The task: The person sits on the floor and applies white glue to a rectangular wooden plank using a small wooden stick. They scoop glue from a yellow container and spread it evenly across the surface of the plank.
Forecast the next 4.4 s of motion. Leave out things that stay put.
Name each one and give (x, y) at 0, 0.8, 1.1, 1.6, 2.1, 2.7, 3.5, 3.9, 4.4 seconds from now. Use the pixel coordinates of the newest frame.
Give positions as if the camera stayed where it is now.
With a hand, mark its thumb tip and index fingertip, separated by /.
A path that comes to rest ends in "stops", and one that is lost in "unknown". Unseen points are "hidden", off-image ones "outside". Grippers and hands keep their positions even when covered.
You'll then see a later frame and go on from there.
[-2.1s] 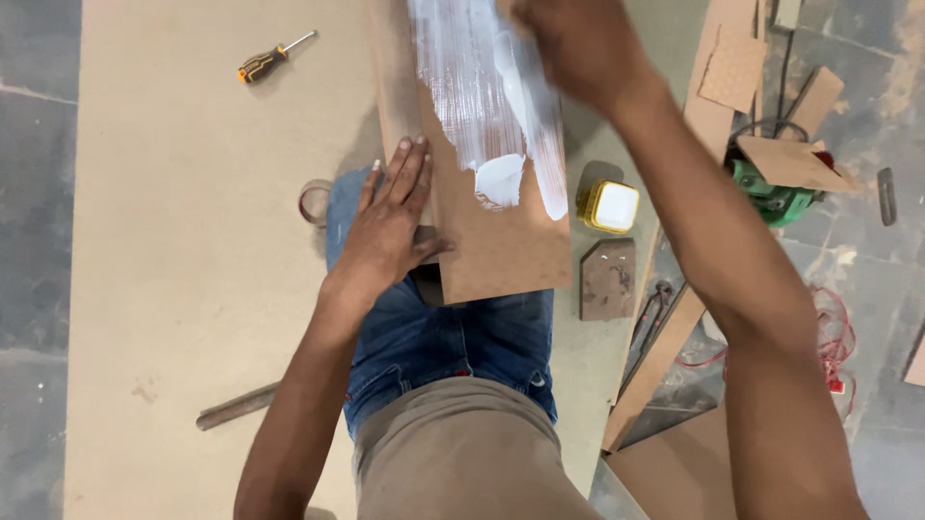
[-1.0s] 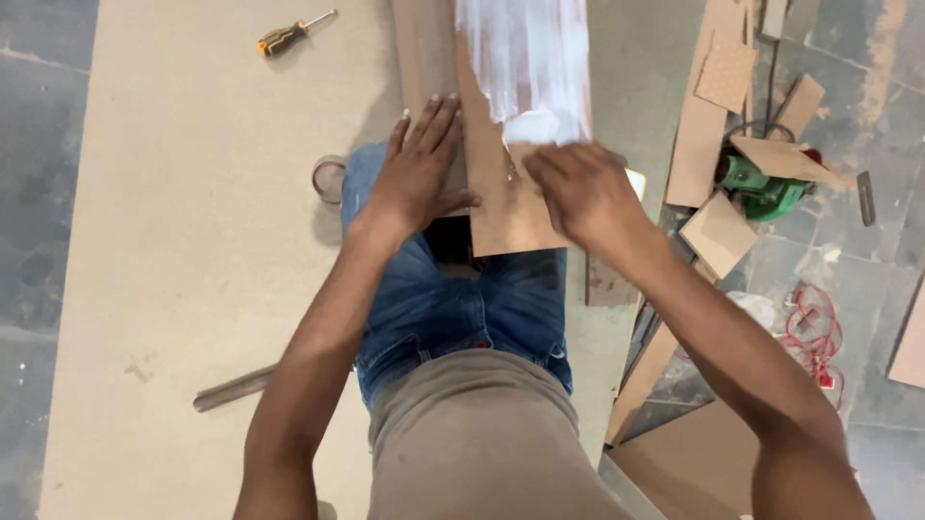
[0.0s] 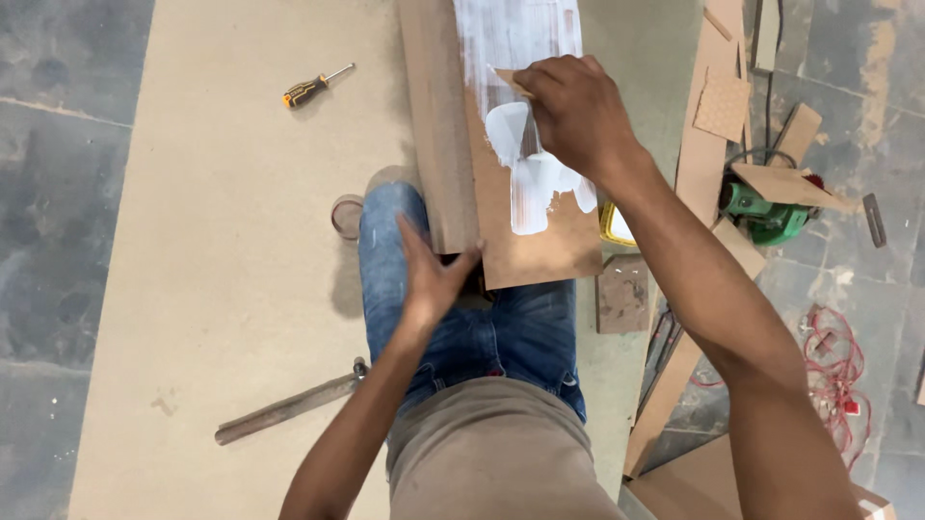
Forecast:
rectangular wooden plank coated with white glue: (525, 101) (494, 89) (485, 62) stops
small flat wooden glue spreader: (510, 79) (494, 60) (471, 93) (449, 126) (472, 78) (430, 64) (423, 23) (401, 108) (428, 186)
left hand: (484, 251)/(413, 211) (453, 239)/(475, 263) (420, 218)/(421, 250) (436, 185)/(439, 189) (431, 198)/(436, 195) (452, 212)/(446, 214) (437, 215)/(433, 211) (433, 217)/(430, 215) (412, 211)/(430, 214)
right hand: (535, 101)/(521, 81) (525, 78)/(507, 64) (484, 101)/(469, 92) (478, 137)/(456, 122) (493, 106)/(478, 93) (461, 92)/(440, 79) (452, 37)/(433, 22) (451, 102)/(420, 91) (469, 195)/(443, 181)

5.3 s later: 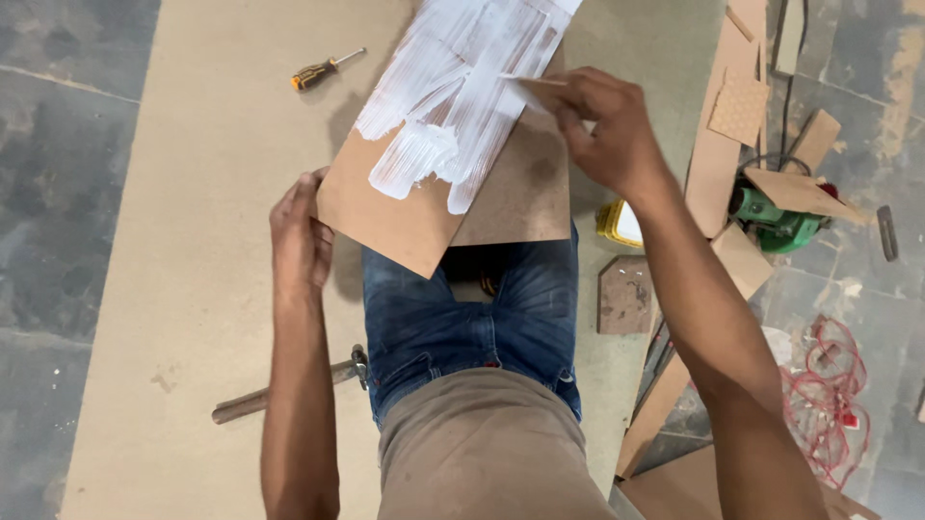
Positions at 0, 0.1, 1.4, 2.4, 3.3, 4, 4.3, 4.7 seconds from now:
rectangular wooden plank coated with white glue: (462, 94) (463, 89) (431, 83) (448, 69) (426, 72) (439, 82) (435, 83) (451, 52)
small flat wooden glue spreader: (536, 91) (522, 91) (504, 79) (460, 109) (385, 247) (508, 67) (459, 182) (495, 94)
left hand: (312, 186)/(335, 181) (320, 200)/(350, 193) (324, 199)/(359, 172) (344, 204)/(381, 183) (332, 191)/(372, 165) (354, 195)/(370, 172) (354, 197)/(372, 167) (355, 198)/(383, 177)
right hand: (562, 108)/(542, 87) (548, 111)/(527, 88) (525, 109)/(509, 88) (486, 142)/(461, 115) (443, 268)/(405, 238) (526, 102)/(511, 82) (503, 209)/(472, 189) (513, 119)/(497, 99)

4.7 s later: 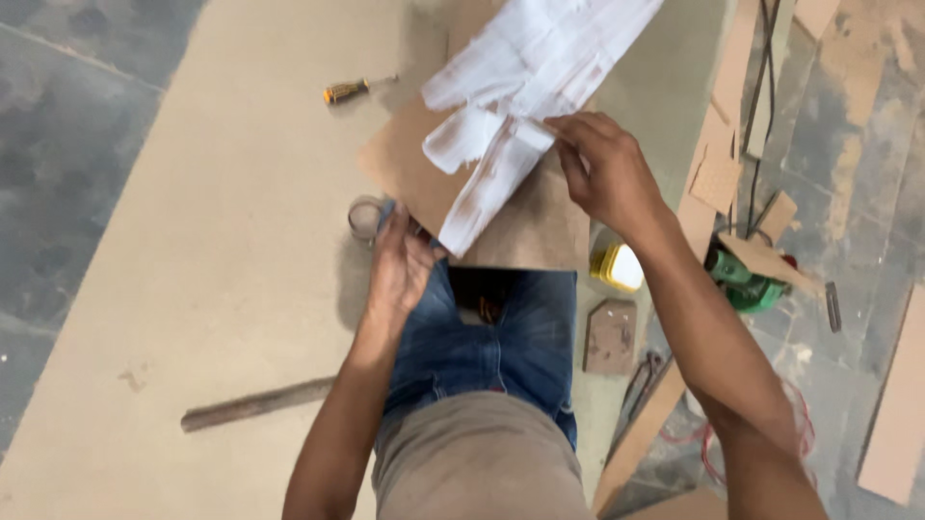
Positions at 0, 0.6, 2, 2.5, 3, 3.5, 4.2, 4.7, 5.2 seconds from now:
rectangular wooden plank coated with white glue: (517, 87) (528, 94) (536, 100) (534, 92) (535, 98) (532, 100) (537, 94) (518, 97) (509, 112)
small flat wooden glue spreader: (551, 127) (556, 79) (556, 70) (376, 231) (431, 167) (444, 149) (412, 219) (517, 85) (489, 104)
left hand: (399, 206)/(424, 190) (403, 215)/(417, 212) (393, 206)/(421, 192) (378, 200)/(418, 192) (374, 197)/(412, 187) (374, 203)/(413, 186) (383, 201)/(417, 187) (376, 201)/(414, 183) (382, 209)/(405, 209)
right hand: (563, 150)/(553, 132) (556, 109)/(546, 84) (553, 98)/(546, 75) (410, 255)/(391, 223) (466, 185)/(449, 162) (455, 171)/(449, 158) (448, 217)/(428, 186) (527, 107)/(515, 85) (500, 139)/(487, 108)

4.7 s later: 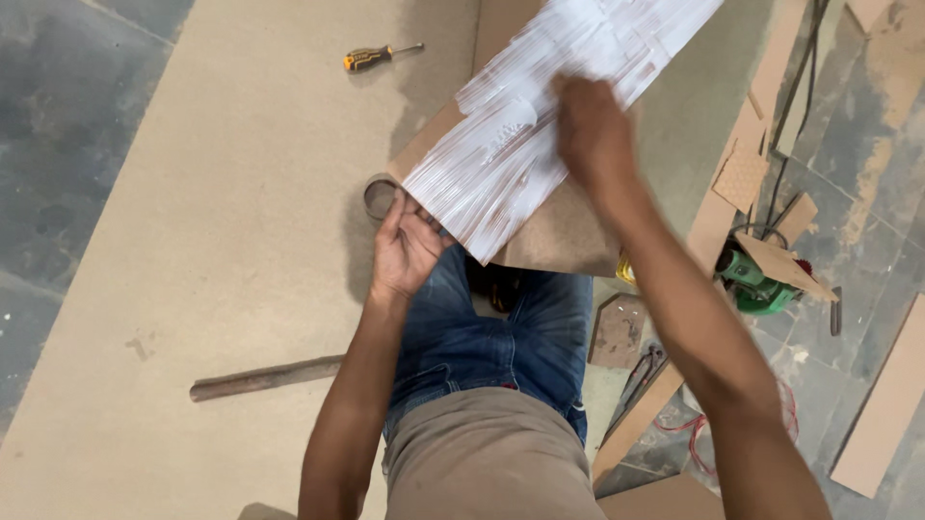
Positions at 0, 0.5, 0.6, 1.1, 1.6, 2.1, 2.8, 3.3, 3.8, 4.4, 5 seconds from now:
rectangular wooden plank coated with white glue: (556, 94) (544, 108) (547, 109) (550, 99) (531, 95) (552, 105) (577, 102) (565, 103) (571, 96) (583, 108) (573, 107)
small flat wooden glue spreader: (558, 82) (529, 102) (601, 61) (638, 68) (545, 150) (517, 132) (477, 118) (442, 157) (416, 172) (473, 107) (365, 216)
left hand: (395, 190)/(436, 174) (399, 198)/(423, 201) (402, 196)/(433, 191) (390, 203)/(434, 179) (383, 196)/(435, 167) (392, 201)/(432, 182) (375, 201)/(417, 190) (371, 192)/(411, 197) (383, 197)/(427, 190) (399, 201)/(423, 201) (383, 202)/(418, 194)
right hand: (565, 107)/(556, 81) (536, 140)/(527, 106) (601, 90)/(593, 60) (642, 82)/(636, 56) (553, 180)/(538, 152) (528, 169)/(514, 140) (481, 138)/(479, 118) (440, 200)/(427, 157) (431, 193)/(424, 161) (484, 151)/(473, 125) (385, 244)/(371, 214)

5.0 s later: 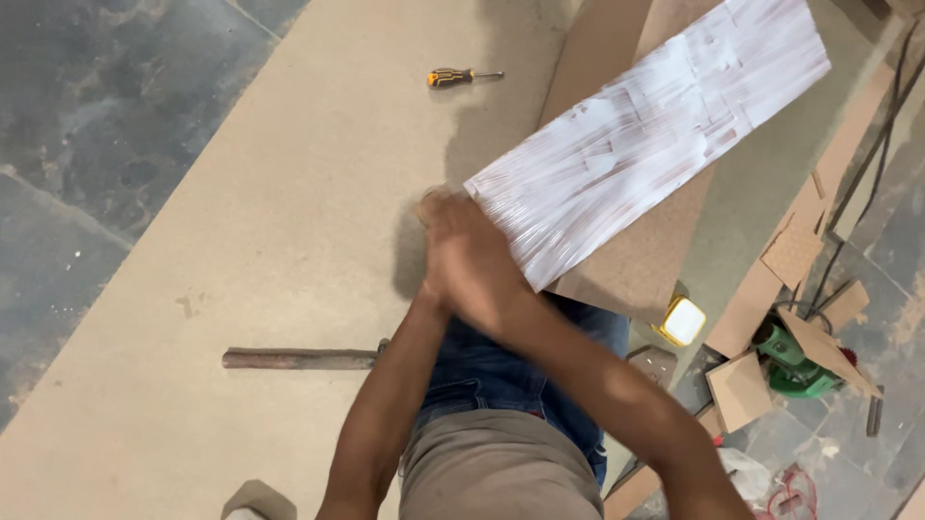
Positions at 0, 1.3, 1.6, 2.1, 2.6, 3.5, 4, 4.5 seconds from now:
rectangular wooden plank coated with white glue: (650, 133) (650, 129) (636, 139) (629, 143) (626, 135) (653, 134) (607, 142) (608, 143)
small flat wooden glue spreader: (435, 202) (414, 216) (652, 98) (674, 95) (577, 156) (455, 163) (726, 70) (727, 101)
left hand: (447, 194)/(482, 192) (448, 193)/(484, 182) (457, 197)/(485, 193) (455, 199)/(481, 188) (456, 192)/(485, 185) (469, 206)/(491, 192) (460, 211)/(492, 203) (451, 213)/(479, 201)
right hand: (449, 232)/(441, 201) (437, 243)/(424, 201) (634, 128)/(631, 114) (673, 124)/(666, 91) (585, 198)/(579, 164) (483, 201)/(479, 153) (719, 94)/(714, 81) (727, 140)/(715, 104)

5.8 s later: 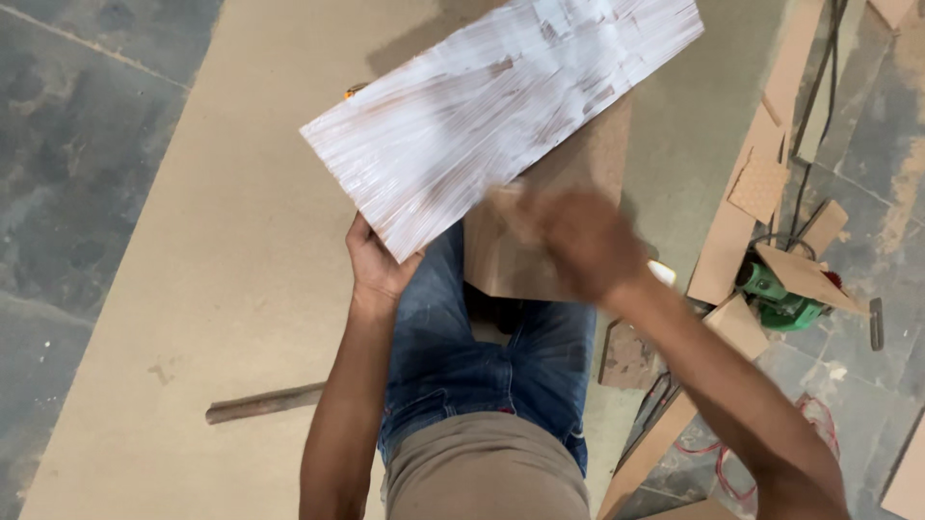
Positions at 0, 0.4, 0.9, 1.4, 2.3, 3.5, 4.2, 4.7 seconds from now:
rectangular wooden plank coated with white glue: (506, 101) (499, 99) (513, 105) (537, 101) (533, 103) stops
small flat wooden glue spreader: (506, 202) (473, 261) (457, 193) (637, 60) (457, 134) (608, 18) (414, 111) (431, 95)
left hand: (368, 201)/(399, 185) (368, 199)/(394, 178) (376, 199)/(405, 180) (395, 209)/(425, 193) (403, 201)/(435, 191) (404, 204)/(428, 195) (398, 205)/(425, 186) (396, 210)/(421, 191)
right hand: (553, 227)/(529, 200) (531, 274)/(508, 243) (500, 236)/(477, 197) (640, 78)/(635, 66) (458, 171)/(451, 145) (596, 45)/(590, 29) (421, 148)/(418, 123) (431, 141)/(421, 111)

